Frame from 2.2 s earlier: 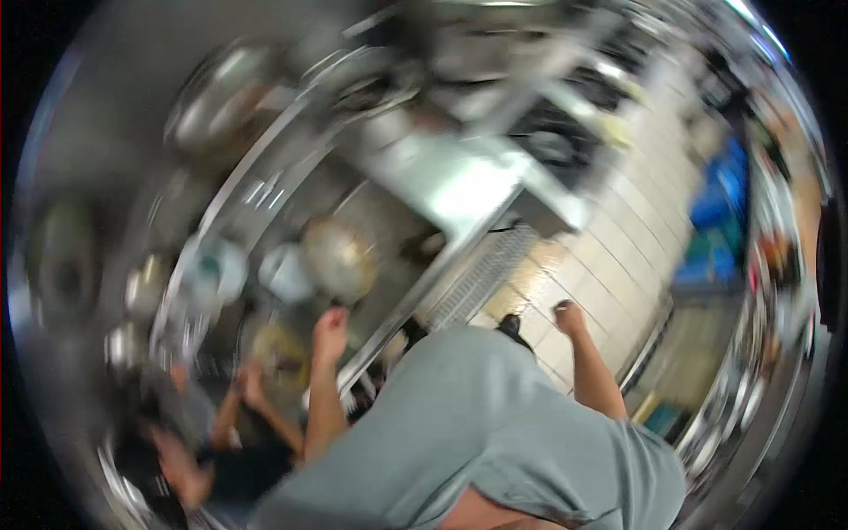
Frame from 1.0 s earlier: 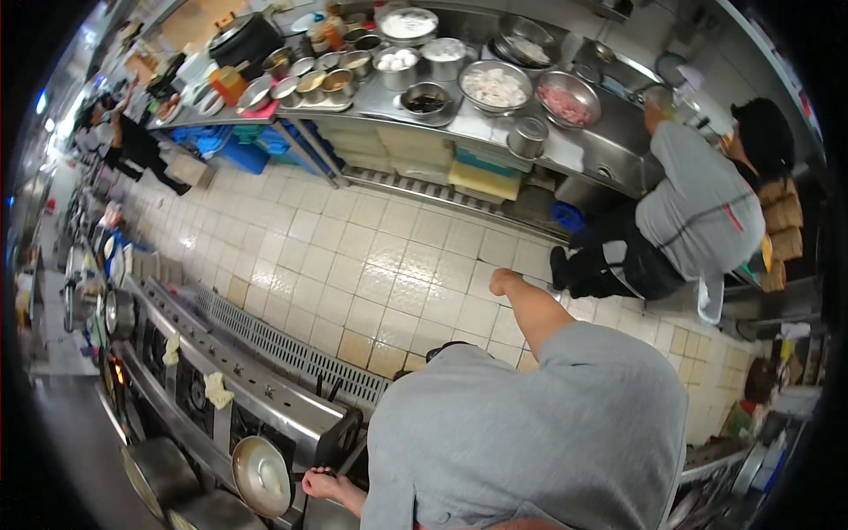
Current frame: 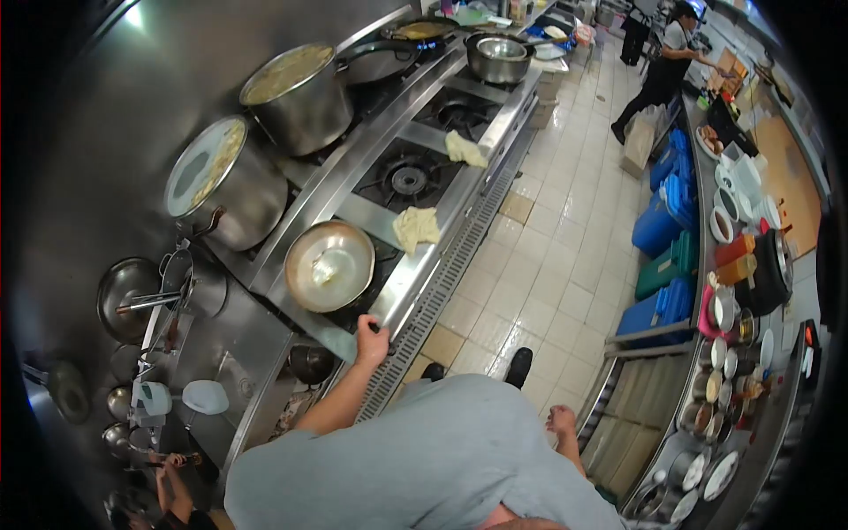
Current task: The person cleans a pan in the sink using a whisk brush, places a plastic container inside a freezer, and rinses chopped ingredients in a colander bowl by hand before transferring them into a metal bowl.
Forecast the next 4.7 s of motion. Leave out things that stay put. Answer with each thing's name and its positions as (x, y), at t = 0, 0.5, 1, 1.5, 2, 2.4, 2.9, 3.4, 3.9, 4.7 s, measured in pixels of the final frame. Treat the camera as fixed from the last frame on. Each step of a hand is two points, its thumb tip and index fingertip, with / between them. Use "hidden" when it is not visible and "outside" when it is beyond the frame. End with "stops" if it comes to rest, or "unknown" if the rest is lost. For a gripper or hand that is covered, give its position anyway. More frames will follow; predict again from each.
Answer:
small metal ladle: hidden hidden (726, 181) (726, 181) (726, 181) (726, 181) (726, 181) (726, 181) (726, 181) (694, 167)
left hand: (384, 325)/(375, 319) (409, 290)/(385, 277) (503, 197)/(496, 185) (518, 161)/(515, 158) (509, 208)/(503, 204) (530, 158)/(523, 162) (490, 76)/(485, 77) (536, 41)/(531, 38) (586, 113)/(583, 112) (604, 139)/(602, 143)
right hand: (553, 405)/(551, 407) (628, 341)/(630, 339) (612, 272)/(612, 275) (629, 253)/(628, 260) (621, 138)/(622, 144) (598, 151)/(601, 156) (618, 138)/(622, 147) (686, 156)/(677, 157) (719, 179)/(716, 180) (693, 175)/(690, 177)

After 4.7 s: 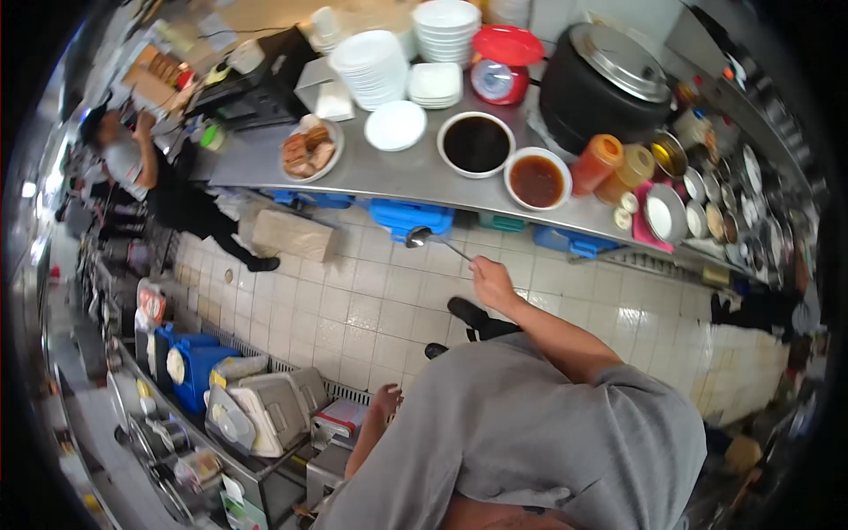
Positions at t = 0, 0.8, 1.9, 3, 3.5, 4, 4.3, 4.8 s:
small metal ladle: (435, 241) (557, 192) (557, 192) (557, 192) (557, 192) (557, 192) hidden hidden
shallow round white dish: (395, 126) (395, 126) (395, 126) (368, 53) hidden hidden hidden hidden
round clear plastic tub: (380, 21) (380, 21) outside (447, 11) (447, 11) (447, 11) hidden hidden
round clear plastic lid: hidden outside outside (515, 40) (515, 40) (515, 40) (515, 40) hidden
left hand: (402, 390)/(401, 384) (395, 154)/(392, 137) (422, 10)/(422, 6) (335, 52)/(339, 51) (385, 29)/(384, 24) outside (705, 230)/(716, 219) (589, 318)/(592, 325)
right hand: (473, 264)/(474, 266) (602, 239)/(620, 231) (516, 419)/(522, 426) (556, 308)/(558, 308) (509, 388)/(513, 388) (484, 411)/(477, 414) (533, 448)/(528, 444) (370, 426)/(369, 420)

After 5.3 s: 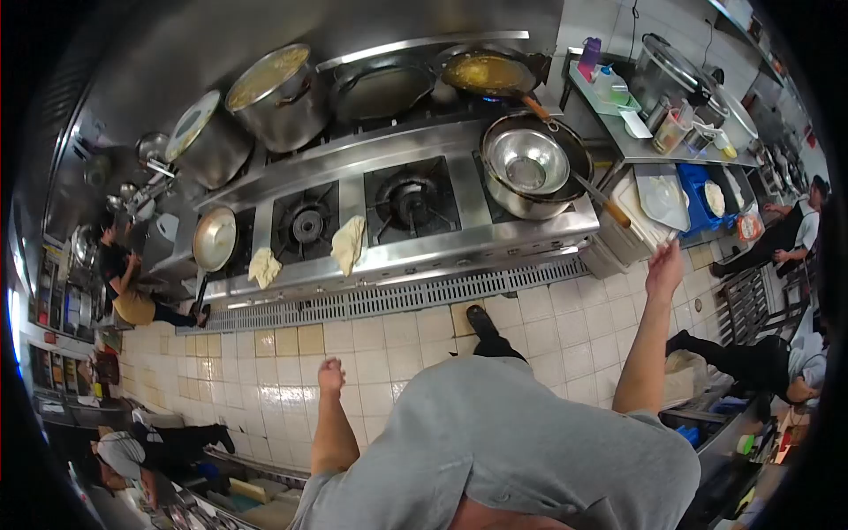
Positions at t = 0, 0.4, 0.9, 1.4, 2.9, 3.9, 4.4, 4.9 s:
left hand: (337, 357)/(336, 356) (392, 325)/(393, 331) (412, 371)/(409, 373) (400, 318)/(393, 319) (394, 350)/(388, 355) (401, 337)/(395, 340) (402, 337)/(398, 338) (401, 325)/(397, 326)
right hand: (674, 238)/(667, 237) (590, 107)/(584, 113) (496, 100)/(498, 106) (461, 94)/(462, 99) (460, 95)/(462, 102) (473, 105)/(475, 109) (471, 105)/(471, 112) (463, 198)/(461, 208)

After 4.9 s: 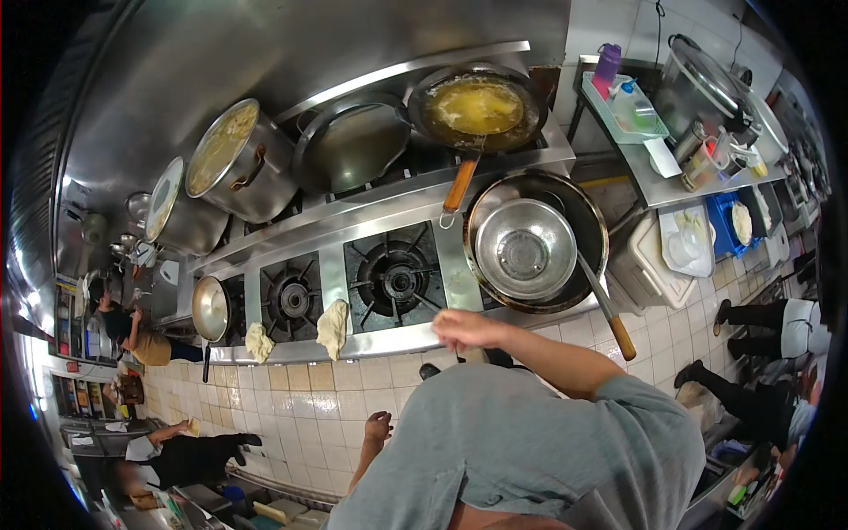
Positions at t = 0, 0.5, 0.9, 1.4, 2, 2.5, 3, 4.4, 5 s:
left hand: (390, 411)/(388, 408) (383, 399)/(380, 396) (387, 394)/(384, 393) (391, 413)/(388, 411) (336, 422)/(339, 424) (284, 473)/(290, 474) (339, 490)/(344, 490) (161, 504)/(165, 506) (171, 511)/(175, 514)
right hand: (435, 325)/(436, 329) (574, 360)/(582, 366) (542, 339)/(546, 343) (543, 350)/(552, 356) (418, 375)/(421, 371) (261, 403)/(264, 401) (180, 433)/(183, 434) (151, 423)/(152, 422) (158, 422)/(160, 420)

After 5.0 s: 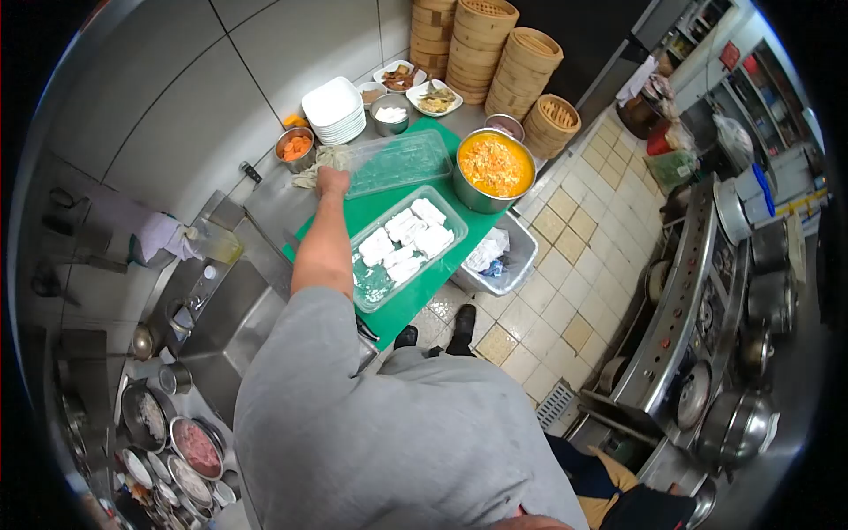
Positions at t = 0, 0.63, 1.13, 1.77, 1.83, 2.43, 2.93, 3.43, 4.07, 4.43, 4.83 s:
rectangular clear plastic container of white pieces: (403, 246) (403, 246) (421, 264) (570, 280) (586, 271) (687, 205) (688, 168) (673, 101) (673, 70) (695, 52) outside
rectangular clear plastic lid: (392, 162) (399, 241) (434, 253) (578, 276) (595, 267) (697, 202) (689, 166) (680, 98) (693, 67) (711, 54) (723, 5)
freezer door: hidden hidden hidden (676, 4) (676, 4) (676, 4) (676, 4) (676, 4) (687, 9) (706, 23) (705, 22)
left hand: (341, 167)/(331, 171) (334, 280)/(330, 275) (370, 298)/(371, 308) (546, 295)/(532, 274) (567, 285)/(553, 261) (682, 198)/(674, 177) (685, 136)/(678, 129) (669, 79)/(663, 79) (691, 82)/(678, 73) (704, 59)/(695, 53) outside
right hand: (516, 431)/(513, 435) (485, 214)/(484, 208) (474, 219)/(474, 217) (616, 265)/(617, 269) (631, 259)/(630, 264) (714, 221)/(712, 210) (715, 167)/(708, 168) (696, 106)/(691, 106) (714, 38)/(711, 35) (732, 71)/(728, 65) (733, 71)/(727, 64)

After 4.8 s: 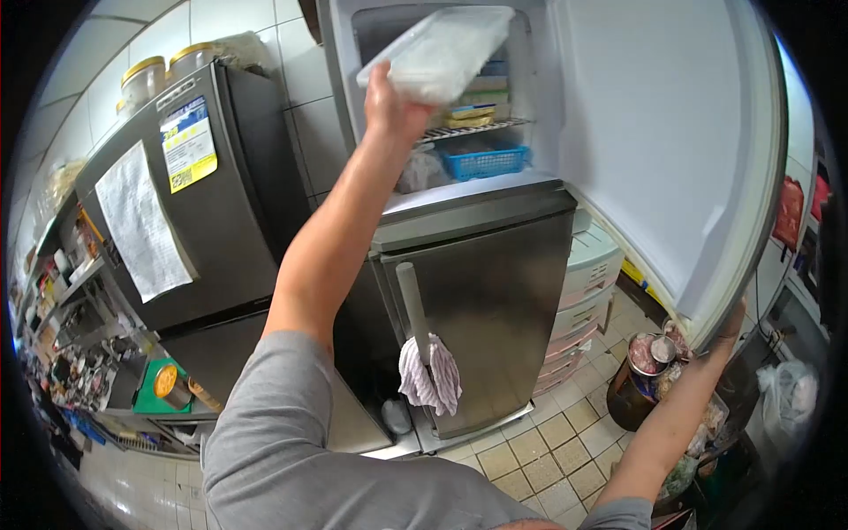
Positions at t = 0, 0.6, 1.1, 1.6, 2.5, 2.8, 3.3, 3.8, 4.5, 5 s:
rectangular clear plastic container of white pieces: (440, 58) (464, 36) hidden hidden hidden hidden hidden hidden hidden hidden
rectangular clear plastic lid: (432, 40) (462, 26) hidden hidden hidden hidden hidden hidden hidden hidden
freezer door: (669, 159) (700, 162) (691, 179) (655, 214) hidden hidden hidden hidden hidden hidden
left hand: (387, 62)/(405, 56) (455, 39)/(433, 25) (500, 72)/(481, 56) (389, 413)/(398, 401) outside (167, 511)/(172, 512) outside (149, 529)/outside (91, 409)/(82, 404) (86, 394)/(79, 388)
right hand: (733, 280)/(721, 262) (722, 291)/(716, 276) (722, 295)/(718, 278) (682, 297)/(682, 273) (221, 406)/(218, 399) (188, 430)/(188, 423) (112, 433)/(111, 431) (109, 433)/(111, 431) (86, 397)/(87, 397) (91, 391)/(93, 391)

